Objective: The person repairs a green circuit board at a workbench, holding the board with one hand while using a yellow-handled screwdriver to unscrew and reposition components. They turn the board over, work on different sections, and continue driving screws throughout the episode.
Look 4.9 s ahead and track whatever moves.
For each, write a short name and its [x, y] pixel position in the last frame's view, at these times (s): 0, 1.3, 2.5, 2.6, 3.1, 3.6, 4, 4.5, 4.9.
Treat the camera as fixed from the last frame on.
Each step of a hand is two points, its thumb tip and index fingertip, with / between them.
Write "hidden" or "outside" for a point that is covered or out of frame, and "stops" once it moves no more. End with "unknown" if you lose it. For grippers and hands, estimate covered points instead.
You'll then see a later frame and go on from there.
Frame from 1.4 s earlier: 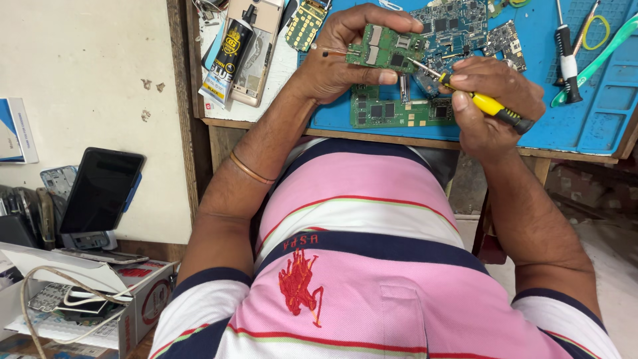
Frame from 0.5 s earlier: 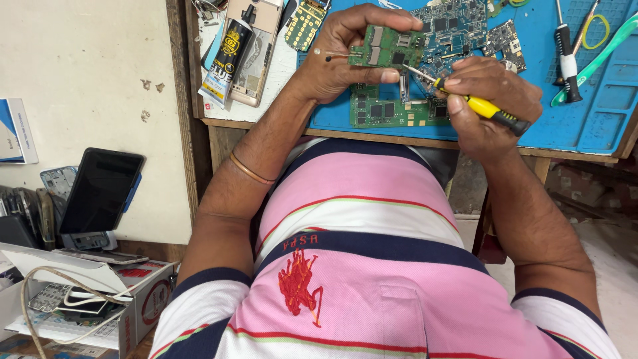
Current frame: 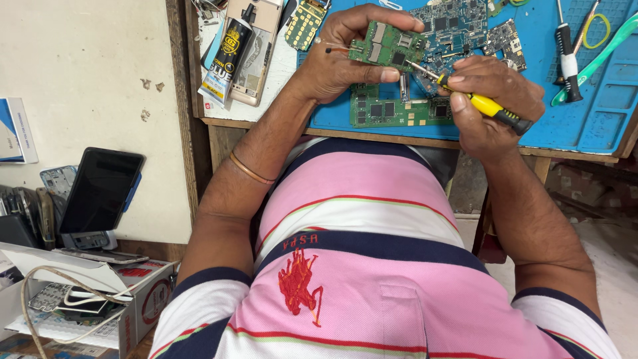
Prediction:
small green circuit board: [390, 47] [393, 49] [370, 118] [370, 120] [363, 124] [364, 122] [367, 124] [374, 110] [372, 34]
yellow and black screwdriver: [480, 102] [496, 97] [427, 97] [429, 99] [419, 104] [420, 105] [420, 107] [432, 104] [465, 102]
left hand: [397, 83]/[408, 31] [378, 59]/[413, 40] [350, 137]/[392, 121] [349, 140]/[393, 125] [343, 145]/[387, 127] [344, 143]/[382, 129] [348, 142]/[389, 129] [359, 125]/[405, 105] [356, 47]/[392, 11]
right hand: [458, 94]/[456, 85] [478, 91]/[479, 73] [392, 115]/[403, 99] [391, 117]/[406, 106] [389, 129]/[395, 104] [389, 135]/[395, 104] [389, 142]/[401, 113] [395, 129]/[410, 110] [444, 100]/[440, 66]

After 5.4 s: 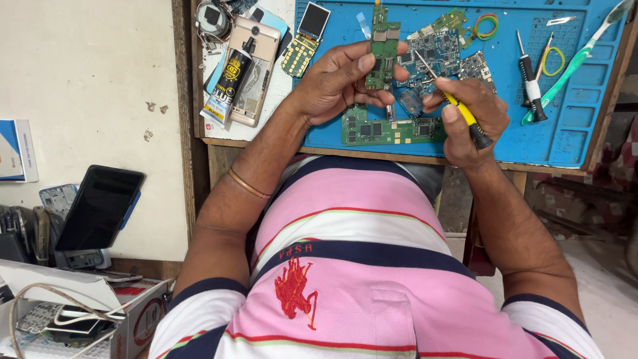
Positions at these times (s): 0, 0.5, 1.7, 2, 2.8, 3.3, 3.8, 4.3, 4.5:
small green circuit board: [383, 52] [388, 70] [381, 77] [382, 83] [389, 104] [390, 103] [396, 95] [383, 81] [381, 76]
yellow and black screwdriver: [463, 110] [451, 119] [447, 132] [466, 118] [435, 123] [429, 126] [452, 112] [462, 113] [472, 128]
left hand: [368, 57]/[401, 46] [369, 72]/[405, 72] [372, 96]/[400, 66] [377, 106]/[401, 72] [387, 130]/[401, 101] [389, 130]/[401, 100] [389, 116]/[410, 87] [373, 94]/[402, 70] [372, 91]/[399, 65]
right hand: [448, 107]/[441, 81] [431, 109]/[430, 91] [427, 122]/[425, 108] [440, 107]/[443, 97] [404, 113]/[416, 110] [399, 116]/[412, 113] [420, 104]/[431, 103] [441, 106]/[445, 86] [453, 123]/[448, 100]

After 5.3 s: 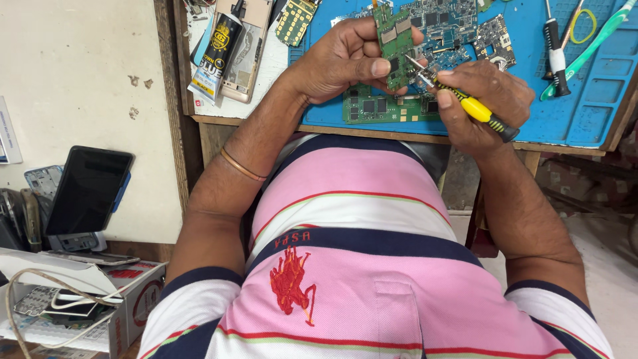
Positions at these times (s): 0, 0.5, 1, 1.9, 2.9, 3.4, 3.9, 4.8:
small green circuit board: [396, 48] [394, 50] [394, 53] [404, 43] [415, 56] [418, 52] stops
yellow and black screwdriver: [471, 106] [470, 110] [470, 110] [472, 95] [464, 83] [470, 78] [469, 79] [489, 67]
left hand: [386, 68]/[416, 35] [382, 69]/[414, 39] [384, 77]/[413, 43] [389, 48]/[398, 57] [395, 80]/[409, 31] [396, 92]/[390, 18] [398, 92]/[395, 21] [401, 92]/[398, 26]
right hand: [442, 86]/[446, 74] [442, 89]/[441, 83] [442, 89]/[440, 83] [446, 76]/[453, 64] [431, 77]/[446, 71] [436, 67]/[451, 63] [436, 69]/[450, 65] [465, 56]/[468, 38]

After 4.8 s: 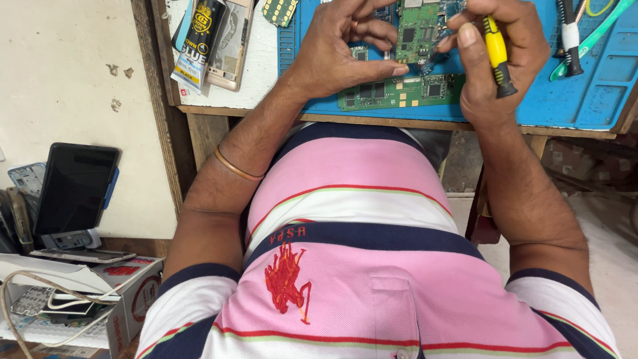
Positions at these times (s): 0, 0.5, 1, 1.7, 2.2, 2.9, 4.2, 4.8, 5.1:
small green circuit board: [419, 25] [419, 29] [419, 30] [413, 24] [408, 20] [408, 23] [408, 22] [402, 21] [402, 24]
yellow and black screwdriver: [494, 42] [492, 65] [514, 49] [485, 67] [479, 73] [478, 74] [459, 80] [491, 56] [487, 74]
left hand: [400, 72]/outside [401, 74]/outside [400, 74]/outside [397, 72]/[385, 13] [395, 54]/[383, 11] [397, 61]/[382, 17] [395, 56]/[385, 23] [391, 48]/[373, 35] [392, 49]/[376, 29]
right hand: [469, 31]/[473, 9] [474, 62]/[462, 21] [500, 35]/[480, 14] [459, 56]/[469, 43] [455, 60]/[458, 49] [456, 61]/[461, 49] [437, 60]/[444, 53] [466, 42]/[475, 28] [463, 61]/[470, 49]

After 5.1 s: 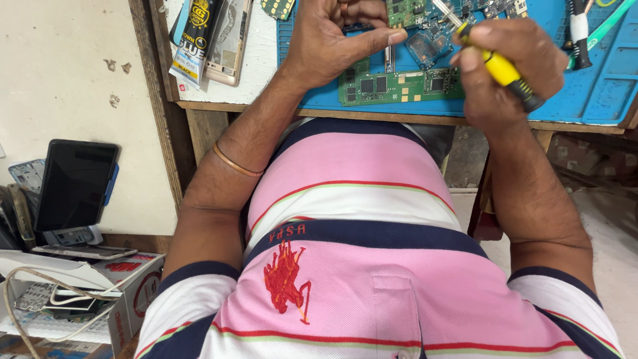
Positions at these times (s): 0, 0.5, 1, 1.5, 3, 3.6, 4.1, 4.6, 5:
small green circuit board: [405, 10] [406, 11] [406, 14] [409, 15] [418, 25] [418, 27] [417, 28] [420, 28] [413, 26]
yellow and black screwdriver: [494, 61] [483, 62] [481, 64] [517, 54] [460, 58] [458, 55] [457, 57] [460, 60] [468, 54]
left hand: [395, 37]/[378, 16] [397, 42]/[383, 13] [397, 45]/[389, 15] [397, 45]/[386, 23] [400, 67]/[394, 42] [400, 68]/[394, 42] [400, 68]/[394, 42] [400, 68]/[394, 42] [396, 63]/[394, 39]
right hand: [469, 48]/[477, 34] [459, 48]/[465, 35] [459, 48]/[463, 38] [490, 41]/[490, 21] [422, 58]/[436, 45] [419, 58]/[432, 45] [421, 61]/[434, 47] [417, 61]/[437, 55] [426, 59]/[443, 48]

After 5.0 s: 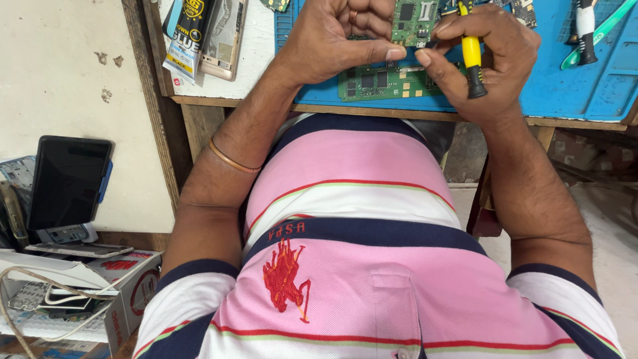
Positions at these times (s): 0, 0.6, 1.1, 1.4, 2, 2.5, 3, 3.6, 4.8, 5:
small green circuit board: [414, 16] [404, 9] [414, 15] [422, 21] [422, 35] [422, 39] [423, 40] [421, 45] [418, 46] [418, 49]
yellow and black screwdriver: [470, 45] [477, 47] [493, 43] [494, 37] [505, 33] [506, 36] [506, 38] [501, 41] [518, 41] [520, 40]
left hand: [396, 54]/[394, 29] [390, 35]/[378, 25] [393, 53]/[397, 23] [400, 67]/[405, 29] [383, 81]/[402, 3] [386, 84]/outside [387, 87]/outside [387, 91]/outside [383, 93]/outside [387, 95]/[411, 5]
right hand: [426, 50]/[444, 39] [442, 47]/[448, 28] [482, 46]/[450, 27] [476, 36]/[447, 28] [494, 29]/[460, 44] [491, 36]/[457, 48] [491, 37]/[459, 50] [481, 40]/[453, 46] [507, 47]/[484, 6] [509, 44]/[486, 4]

